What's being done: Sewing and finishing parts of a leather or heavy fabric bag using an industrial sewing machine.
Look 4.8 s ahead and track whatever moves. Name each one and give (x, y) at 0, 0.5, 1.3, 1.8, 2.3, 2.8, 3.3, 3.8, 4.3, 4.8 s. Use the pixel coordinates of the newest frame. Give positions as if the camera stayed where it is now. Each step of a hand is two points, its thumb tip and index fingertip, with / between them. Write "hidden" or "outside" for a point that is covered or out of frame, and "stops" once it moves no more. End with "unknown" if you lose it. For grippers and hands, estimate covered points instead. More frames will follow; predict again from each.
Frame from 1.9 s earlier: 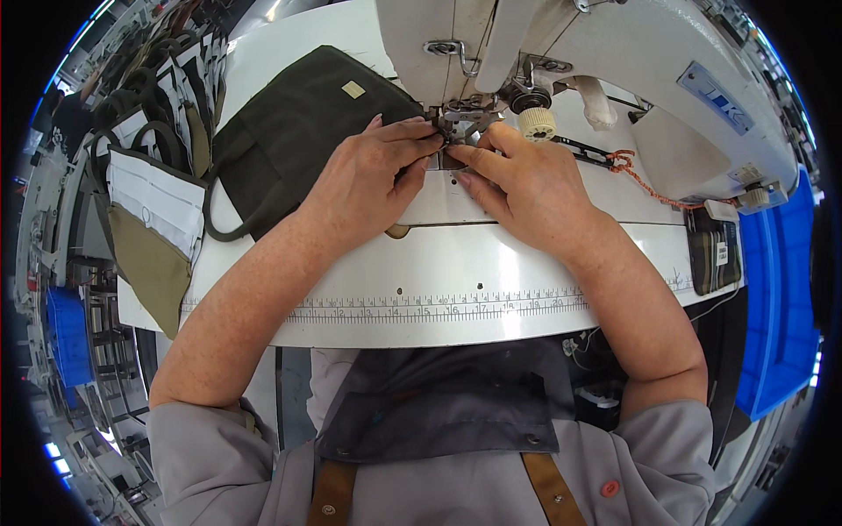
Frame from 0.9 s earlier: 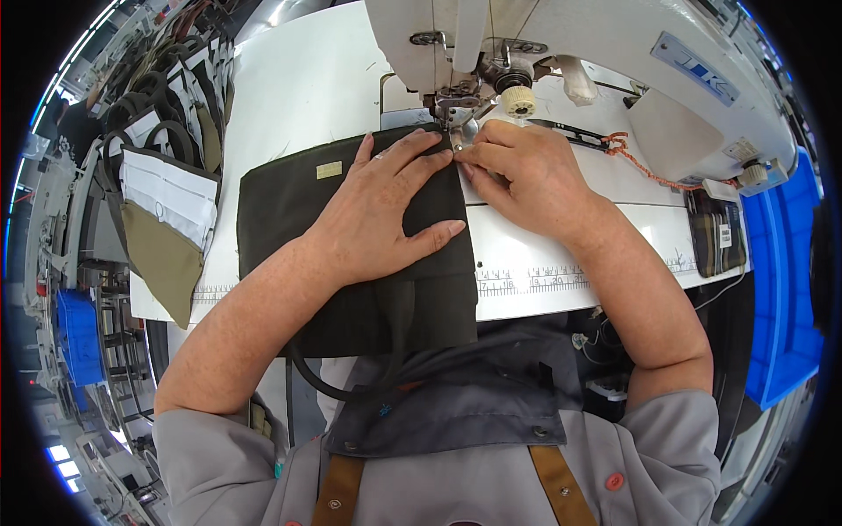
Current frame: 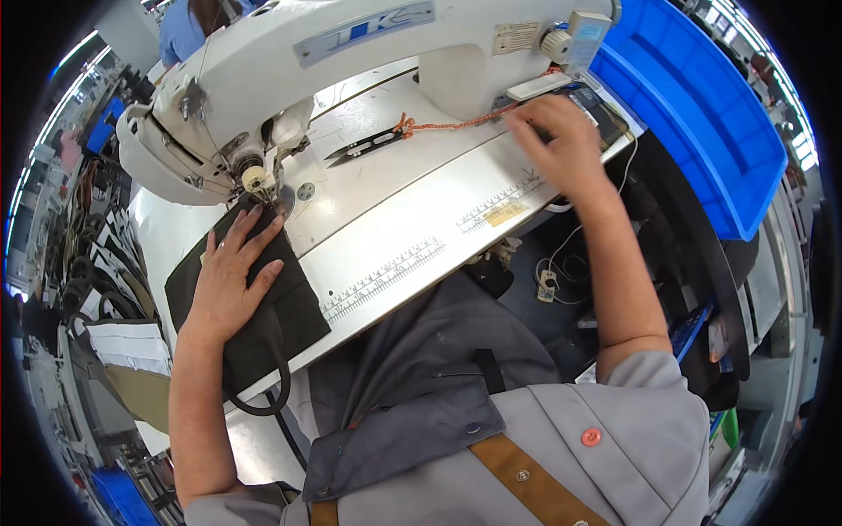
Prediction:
dark olive bag panel with handle: (247, 292) (243, 285) (237, 297) (239, 292) (239, 291) (239, 294) (233, 287) (223, 258) (223, 258) (214, 249)
left hand: (275, 265)/(277, 219) (333, 327)/(295, 281) (291, 295)/(299, 268) (288, 302)/(296, 279) (284, 309)/(292, 292) (318, 329)/(294, 258) (310, 311)/(289, 244) (291, 268)/(277, 215) (296, 274)/(280, 231) (283, 245)/(275, 211)
right hand: (508, 124)/(517, 119) (564, 92)/(576, 86) (330, 289)/(327, 276) (342, 295)/(331, 287) (337, 284)/(333, 276) (324, 255)/(306, 244) (323, 246)/(299, 230) (314, 225)/(300, 207) (316, 240)/(300, 226) (316, 244)/(294, 214)

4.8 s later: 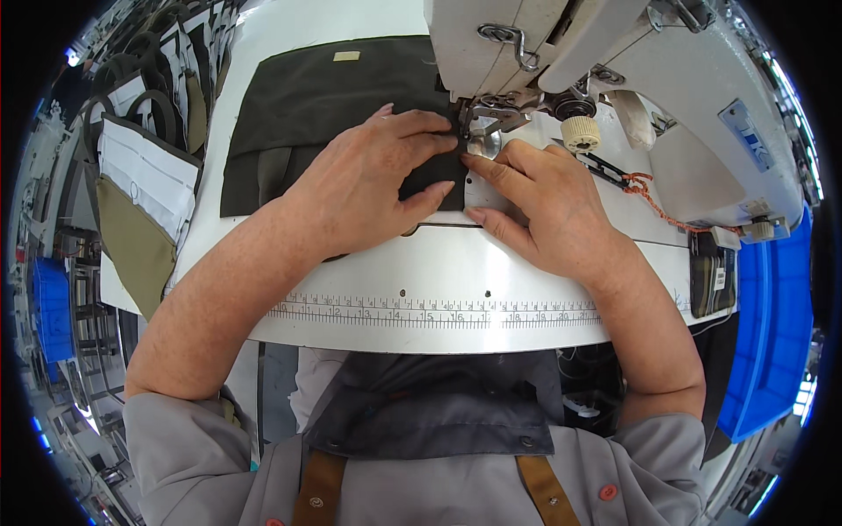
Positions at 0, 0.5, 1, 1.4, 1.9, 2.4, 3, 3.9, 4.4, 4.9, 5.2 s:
dark olive bag panel with handle: (342, 129) (344, 107) (343, 227) (337, 232) (129, 360) (137, 393) (150, 412) (188, 404) (186, 401) (188, 405) (185, 413)
left hand: (434, 187)/(451, 144) (434, 151)/(441, 116) (426, 396)/(460, 304) (308, 385)/(277, 360) unknown
right hand: (476, 216)/(475, 166) (483, 197)/(484, 167) (492, 173)/(491, 157) (485, 169)/(481, 154) (506, 171)/(500, 160) (513, 159)/(502, 147) (533, 132)/(521, 120) (552, 130)/(537, 115) (550, 126)/(537, 112) (552, 131)/(538, 117) (558, 128)/(544, 114)

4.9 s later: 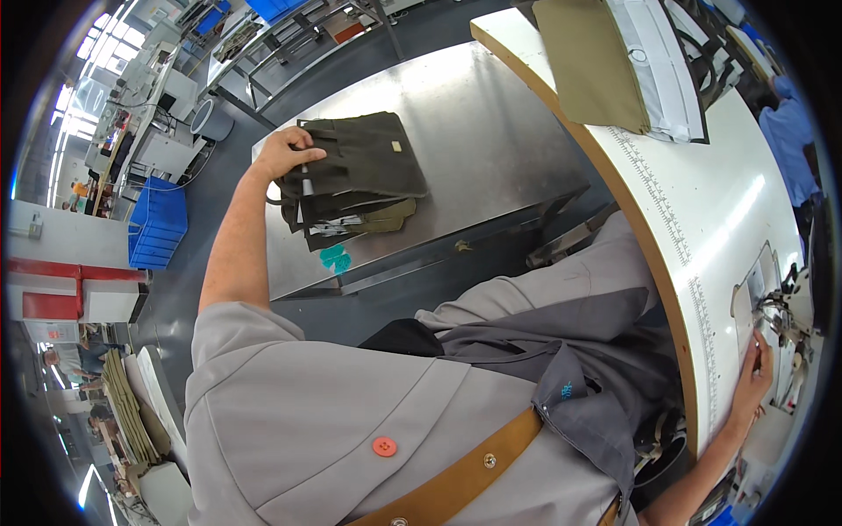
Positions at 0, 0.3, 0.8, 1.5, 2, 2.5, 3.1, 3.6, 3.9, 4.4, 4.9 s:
dark olive bag panel with handle: (362, 158) (360, 159) (412, 190) (412, 190) (412, 190) (412, 190) (412, 190) (412, 190) hidden hidden hidden
dark olive bag panel with handle: (618, 66) (618, 66) (618, 66) (602, 61) (608, 53) (672, 260) (673, 245) stops
black thread snips on orange cord: (766, 401) (766, 401) (766, 401) (766, 401) (766, 401) (766, 401) (765, 386) (763, 376) (762, 365) (768, 345) (764, 339)
left hand: (317, 155)/(298, 151) (332, 140)/(317, 141) (604, 72)/(610, 50) (688, 135)/(675, 89) (724, 40)/(701, 46) (788, 198)/(766, 180) (706, 319)/(739, 290) (726, 307)/(734, 294) (728, 307)/(735, 300) (730, 310)/(737, 304) (732, 303)/(735, 296)
right hand: (754, 346)/(756, 332) (758, 349)/(760, 335) (746, 349)/(750, 337) (742, 347)/(746, 335) (739, 345)/(745, 331) (740, 339)/(745, 325) (752, 354)/(759, 344) (751, 379)/(759, 372) (751, 373)/(756, 370) (745, 338)/(753, 331) (741, 339)/(747, 341)

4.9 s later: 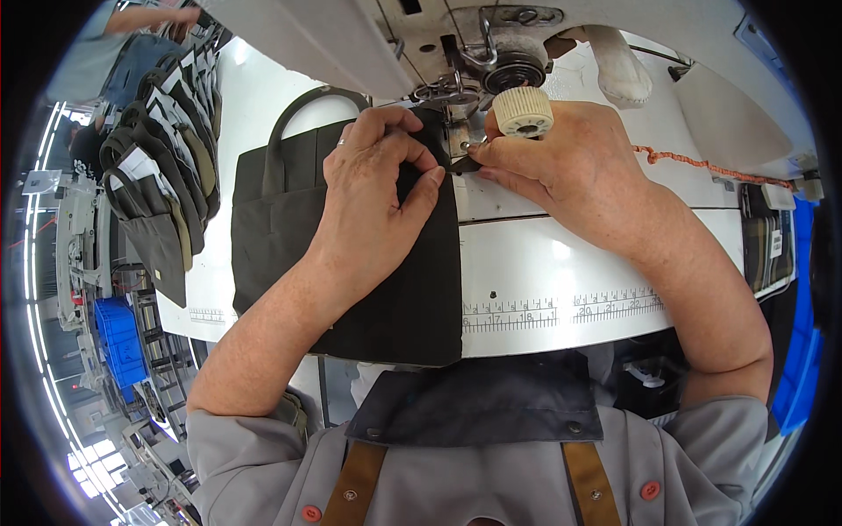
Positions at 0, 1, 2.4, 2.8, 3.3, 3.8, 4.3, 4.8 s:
dark olive bag panel with handle: (349, 239) (344, 241) (349, 221) (351, 208) (350, 202) (347, 199) (351, 205) (352, 180)
black thread snips on orange cord: (474, 162) (468, 171) (472, 147) (494, 145) (552, 136) (580, 65) (583, 61) (589, 92)
left hand: (430, 176)/(420, 169) (435, 172)/(428, 170) (448, 200)/(440, 137) (451, 183)/(440, 122) (446, 175)/(434, 115) (447, 177)/(431, 114) (448, 192)/(435, 124) (448, 163)/(424, 102)
right hand: (494, 172)/(503, 159) (489, 176)/(499, 160) (492, 160)/(499, 141) (503, 152)/(512, 129) (520, 135)/(533, 120) (536, 52)/(518, 61) (532, 52)/(507, 67) (533, 72)/(512, 89)

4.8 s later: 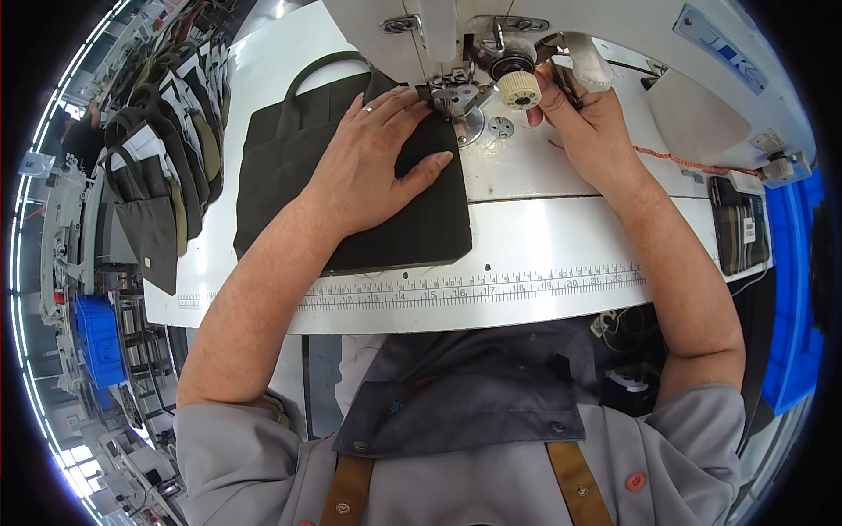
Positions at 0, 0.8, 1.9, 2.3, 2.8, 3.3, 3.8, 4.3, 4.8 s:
dark olive bag panel with handle: (353, 171) (359, 171) (354, 177) (361, 183) (357, 177) (351, 177) (347, 172) (342, 161) (344, 148)
black thread snips on orange cord: (566, 84) (495, 138) (471, 139) (467, 143) (466, 139) (473, 138) (471, 147) (473, 129) (496, 126)
left hand: (442, 158)/(422, 105) (411, 250)/(445, 205) (381, 223)/(444, 175) (410, 247)/(441, 167) (439, 249)/(452, 156) (440, 235)/(452, 153) (437, 242)/(445, 158) (440, 220)/(446, 140) (442, 217)/(446, 131)
right hand: (521, 76)/(502, 93) (495, 141)/(494, 126) (496, 150)/(486, 142) (496, 153)/(487, 144) (488, 146)/(479, 128) (486, 146)/(490, 133) (487, 159)/(484, 138) (489, 148)/(489, 127) (504, 140)/(509, 114)

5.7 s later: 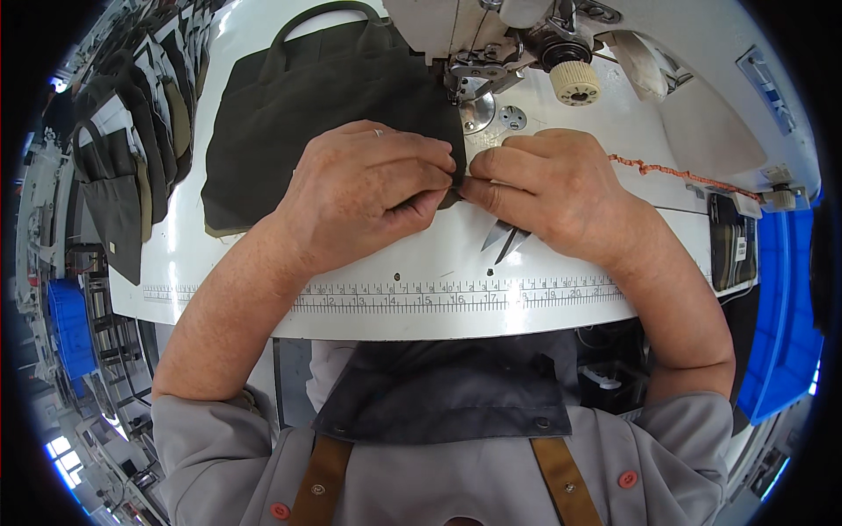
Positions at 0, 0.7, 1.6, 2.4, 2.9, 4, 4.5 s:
dark olive bag panel with handle: (331, 125) (331, 124) (329, 122) (334, 115) (326, 85) (340, 220) (317, 198)
black thread snips on orange cord: (509, 234) (513, 227) (513, 231) (517, 231) (506, 172) (506, 164) (498, 161)
left hand: (424, 187)/(437, 181) (429, 192)/(446, 166) (420, 187)/(439, 170) (399, 215)/(442, 195) (396, 145)/(444, 133) (429, 202)/(452, 123) (408, 199)/(450, 132)
right hand: (495, 203)/(481, 189) (486, 193)/(475, 179) (488, 188)/(475, 174) (487, 205)/(480, 192) (501, 170)/(471, 137) (498, 169)/(466, 123) (496, 159)/(463, 114)

